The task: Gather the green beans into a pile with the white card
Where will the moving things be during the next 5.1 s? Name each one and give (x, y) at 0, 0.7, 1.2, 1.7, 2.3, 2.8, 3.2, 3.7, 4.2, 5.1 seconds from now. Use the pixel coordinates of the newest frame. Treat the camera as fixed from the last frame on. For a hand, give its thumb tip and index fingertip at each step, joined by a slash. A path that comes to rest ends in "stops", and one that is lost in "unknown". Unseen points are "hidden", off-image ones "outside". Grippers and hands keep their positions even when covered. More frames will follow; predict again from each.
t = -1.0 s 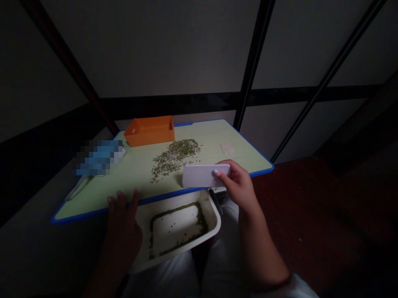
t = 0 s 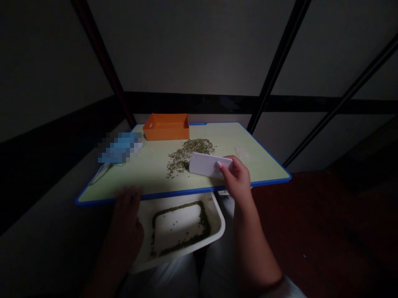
white card: (210, 166) (203, 173) (200, 169) (196, 182) (224, 169) (220, 168) (235, 160) (224, 162) (238, 155) (247, 155)
right hand: (218, 164)/(219, 165) (212, 167)/(216, 168) (210, 165)/(212, 168) (206, 196)/(194, 185) (233, 183)/(221, 169) (227, 181)/(217, 167) (243, 170)/(233, 157) (232, 173)/(223, 160) (245, 160)/(241, 155) (254, 156)/(254, 152)

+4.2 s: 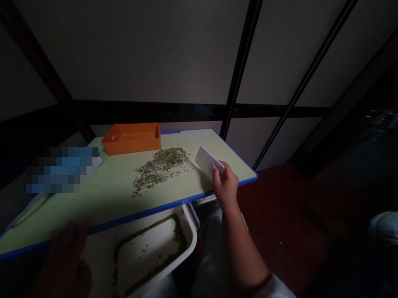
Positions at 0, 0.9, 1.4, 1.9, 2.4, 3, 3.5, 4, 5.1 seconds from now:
white card: (209, 164) (218, 163) (201, 169) (191, 175) (198, 181) (198, 182) (196, 179) (194, 181) (198, 175)
right hand: (216, 168)/(212, 163) (224, 163)/(224, 159) (210, 167)/(211, 160) (201, 172)/(201, 165) (207, 174)/(208, 168) (207, 175)/(208, 169) (205, 174)/(206, 170) (203, 175)/(203, 171) (207, 171)/(209, 168)

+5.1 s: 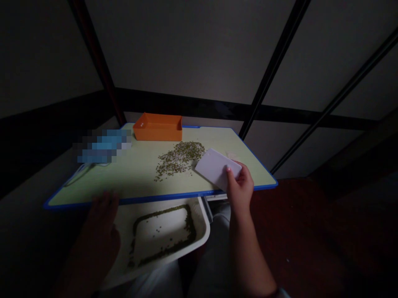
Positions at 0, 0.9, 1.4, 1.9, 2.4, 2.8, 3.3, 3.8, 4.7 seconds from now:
white card: (217, 170) (211, 169) (213, 172) (214, 174) (202, 180) (200, 178) (194, 179) (184, 179) (180, 177)
left hand: (112, 220)/(116, 198) (111, 221)/(116, 199) (111, 221)/(116, 198) (113, 223)/(118, 196) (114, 221)/(117, 198) (112, 224)/(117, 199) (104, 229)/(113, 198) (96, 232)/(103, 200) unknown
right hand: (228, 167)/(229, 164) (221, 166)/(222, 162) (223, 167)/(224, 165) (225, 169)/(225, 167) (214, 174)/(215, 172) (210, 173)/(211, 172) (203, 172)/(204, 171) (195, 174)/(197, 172) (190, 173)/(191, 173)

